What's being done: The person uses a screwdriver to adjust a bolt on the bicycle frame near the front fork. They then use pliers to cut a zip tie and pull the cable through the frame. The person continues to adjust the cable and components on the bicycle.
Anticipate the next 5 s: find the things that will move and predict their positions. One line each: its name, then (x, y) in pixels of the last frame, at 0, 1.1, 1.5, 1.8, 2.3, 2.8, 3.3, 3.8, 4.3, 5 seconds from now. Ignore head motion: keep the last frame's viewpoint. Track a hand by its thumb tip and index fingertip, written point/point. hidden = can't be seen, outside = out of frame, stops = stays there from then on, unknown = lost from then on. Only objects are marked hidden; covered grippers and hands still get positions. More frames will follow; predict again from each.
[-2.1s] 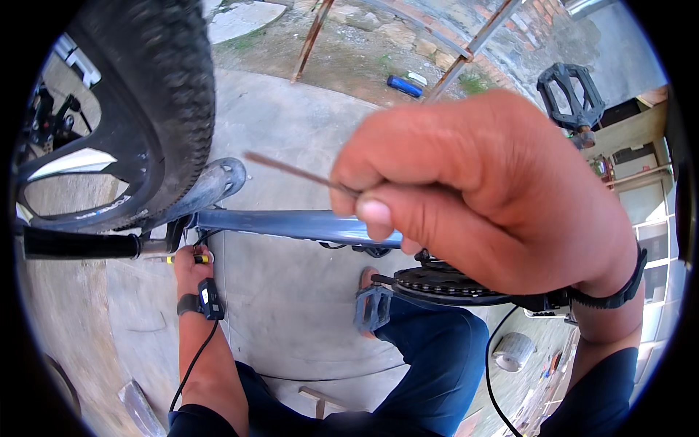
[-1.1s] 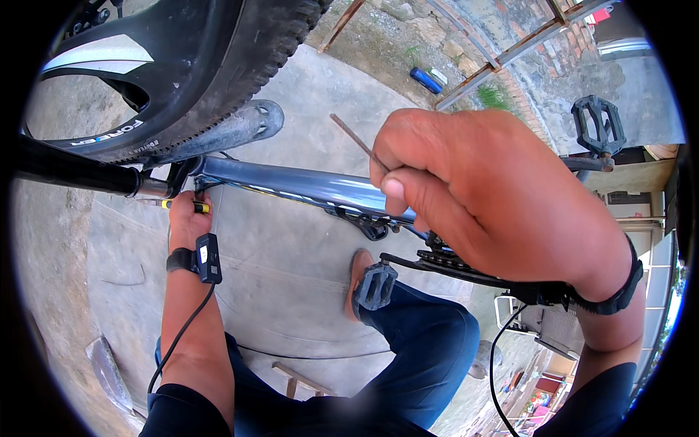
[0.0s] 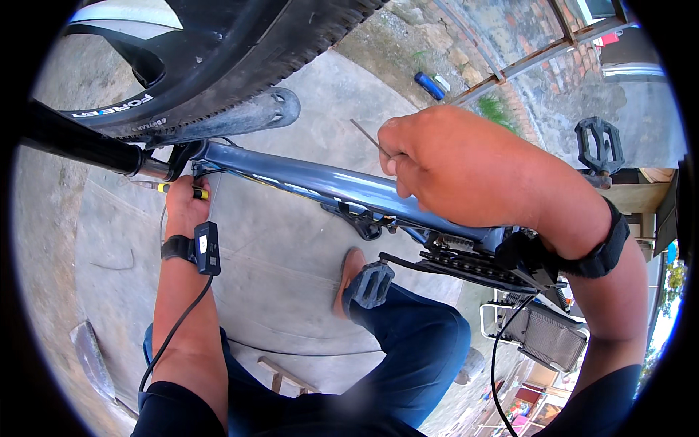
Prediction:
thin bent metal wire: (378, 146) (367, 159) (369, 155) (359, 169) (375, 146) (381, 139) (389, 125) (383, 134) (384, 129) (374, 138)
right hand: (406, 164)/(411, 165) (391, 173)/(395, 170) (396, 172)/(396, 169) (381, 180)/(390, 176) (396, 158)/(396, 163) (399, 150)/(399, 155) (402, 140)/(411, 154) (397, 141)/(404, 148) (402, 139)/(405, 143) (389, 145)/(395, 152)

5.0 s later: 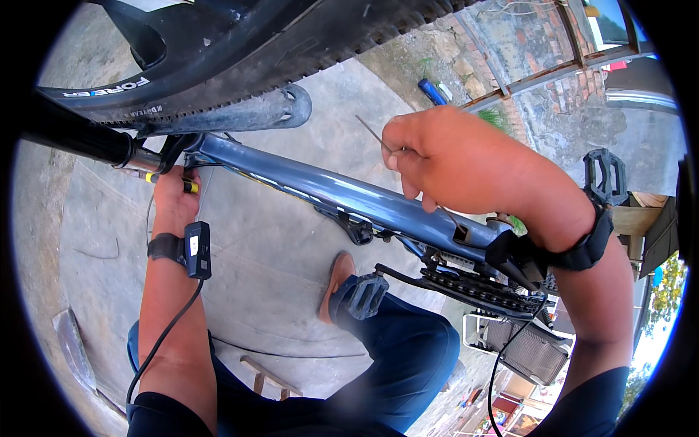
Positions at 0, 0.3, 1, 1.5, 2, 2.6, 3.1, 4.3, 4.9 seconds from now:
thin bent metal wire: (389, 150) (391, 150) (419, 174) (419, 177) (422, 178) (424, 167) (441, 167) stops
yellow-handled needle-nose pliers: (155, 179) (154, 179) (155, 178) (154, 178) (153, 178) (153, 179) hidden (181, 237) (359, 177)
long black bicycle cable: (277, 356) (276, 356) (276, 355) (276, 356) (277, 355) (279, 355) (281, 355) (276, 374) (276, 374)
left hand: (180, 167)/(178, 167) (180, 166)/(178, 166) (181, 166)/(179, 165) (182, 166)/(179, 165) (179, 165)/(178, 165) (179, 166)/(177, 164) (176, 165)/(177, 166) (201, 270)/(196, 248) (310, 168)/(358, 128)
right hand: (404, 159)/(408, 166) (409, 162)/(407, 170) (404, 157)/(405, 165) (410, 156)/(403, 166) (412, 160)/(404, 167) (408, 139)/(404, 154) (424, 118)/(419, 136) (426, 113)/(410, 122) (429, 114)/(410, 121)

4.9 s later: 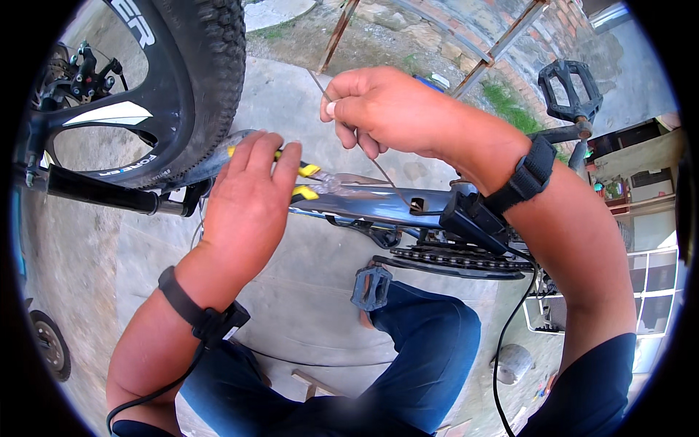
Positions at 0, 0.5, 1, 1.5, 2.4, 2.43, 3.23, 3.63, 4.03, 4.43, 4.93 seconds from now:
thin bent metal wire: (367, 153) (366, 153) (371, 155) (379, 153) (577, 219) (576, 222) (559, 248) (556, 267) (547, 289) (546, 292) (548, 304)
yellow-handled needle-nose pliers: (308, 181) (347, 179) (352, 181) (358, 180) (342, 187) (341, 188) (336, 207) (338, 210) (354, 209) (366, 201) (406, 184)
left hand: (270, 185)/(292, 146) (309, 172)/(332, 138) (312, 178)/(335, 138) (321, 170)/(329, 155) (304, 184)/(316, 172) (303, 186)/(316, 173) (309, 211)/(315, 199) (308, 221)/(319, 203) (325, 216)/(335, 199) (337, 216)/(355, 191) (365, 197)/(395, 158)
right hand: (333, 114)/(330, 125) (333, 112)/(335, 128) (334, 107)/(335, 124) (346, 99)/(346, 116) (626, 184)/(605, 174) (629, 187)/(610, 176) (624, 235)/(617, 221) (625, 249)/(615, 236) (620, 277)/(610, 271) (611, 280)/(604, 273) (611, 294)/(604, 288)

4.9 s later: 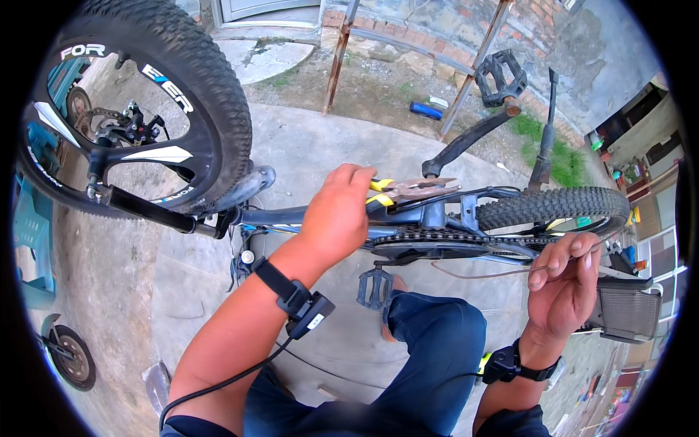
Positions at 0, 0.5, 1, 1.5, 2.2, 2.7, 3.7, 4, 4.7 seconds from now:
thin bent metal wire: (518, 272) (387, 310) (303, 321) (311, 322) (297, 313) (323, 326) (311, 319) stops
yellow-handled needle-nose pliers: (383, 192) (263, 271) (252, 305) (271, 303) (253, 298) (270, 299) (267, 303) (266, 303) (271, 301)
long black bicycle cable: (306, 363) (306, 363) (306, 363) (306, 363) (306, 363) (250, 346) (254, 336) (252, 333) (259, 336)
left hand: (353, 207)/(371, 173) (285, 287)/(288, 275) (276, 316)/(279, 300) (295, 319)/(293, 303) (280, 308)/(275, 296) (293, 315)/(287, 305) stops
right hand: (588, 251)/(576, 246) (387, 341)/(373, 337) (307, 367)/(298, 362) (320, 367)/(320, 365) (464, 201)/(460, 179) (459, 187)/(462, 183) (446, 193)/(452, 188) (447, 192)/(451, 189) (450, 198)/(457, 194)

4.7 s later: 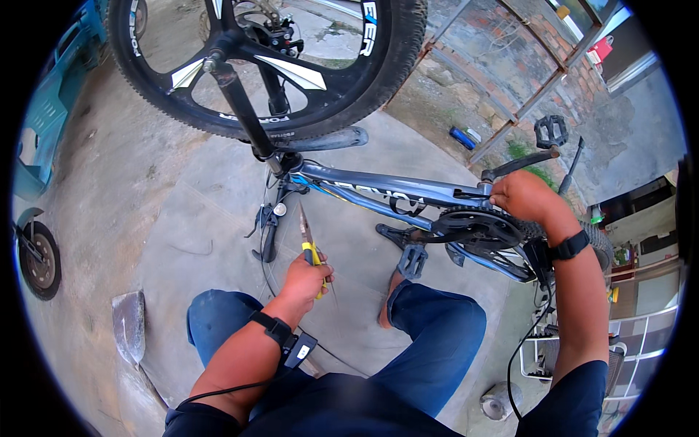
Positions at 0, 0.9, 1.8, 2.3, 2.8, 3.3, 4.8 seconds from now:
thin bent metal wire: (332, 286) (317, 263) stops
yellow-handled needle-nose pliers: (310, 250) (318, 262) (160, 274) (203, 312) (187, 294) hidden hidden
long black bicycle cable: (270, 287) (269, 291) (283, 310) (283, 310) (283, 310) (283, 310) (234, 294)
left hand: (331, 268)/(325, 259) (326, 273)/(325, 275) (165, 282)/(150, 273) (207, 317)/(193, 312) (152, 241)/(150, 234) (183, 209)/(184, 196) (243, 235)/(245, 226)
right hand: (495, 200)/(499, 200) (502, 192)/(501, 189) (443, 316)/(439, 302) (320, 271)/(318, 261) (295, 236)/(297, 231) (293, 201)/(301, 198) (248, 296)/(239, 293)

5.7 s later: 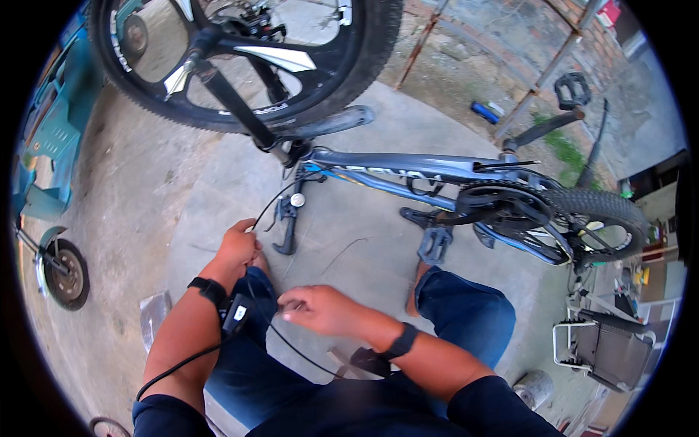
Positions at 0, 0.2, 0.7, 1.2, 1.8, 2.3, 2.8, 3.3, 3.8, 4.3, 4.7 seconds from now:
long black bicycle cable: (268, 319) (244, 278) (243, 267) (245, 266) (243, 264) (242, 256) (270, 209) (270, 229) (286, 221) (282, 227) (286, 260)
left hand: (253, 234)/(255, 221) (252, 235)/(255, 221) (250, 234)/(254, 222) (253, 234)/(256, 222) (250, 229)/(253, 217) (252, 224)/(255, 215) (267, 210)/(271, 204) (293, 197)/(299, 194) (301, 189)/(305, 189) (305, 191)/(308, 194) (314, 187)/(316, 191)
right hand: (291, 311)/(289, 298) (467, 227)/(462, 213) (521, 165)/(519, 163) (526, 164)/(523, 164) (527, 166)/(526, 162) (531, 169)/(531, 165) (535, 167)/(536, 164) (554, 161)/(557, 165) (560, 152)/(555, 152) (590, 163)/(582, 166) (568, 158)/(559, 161)

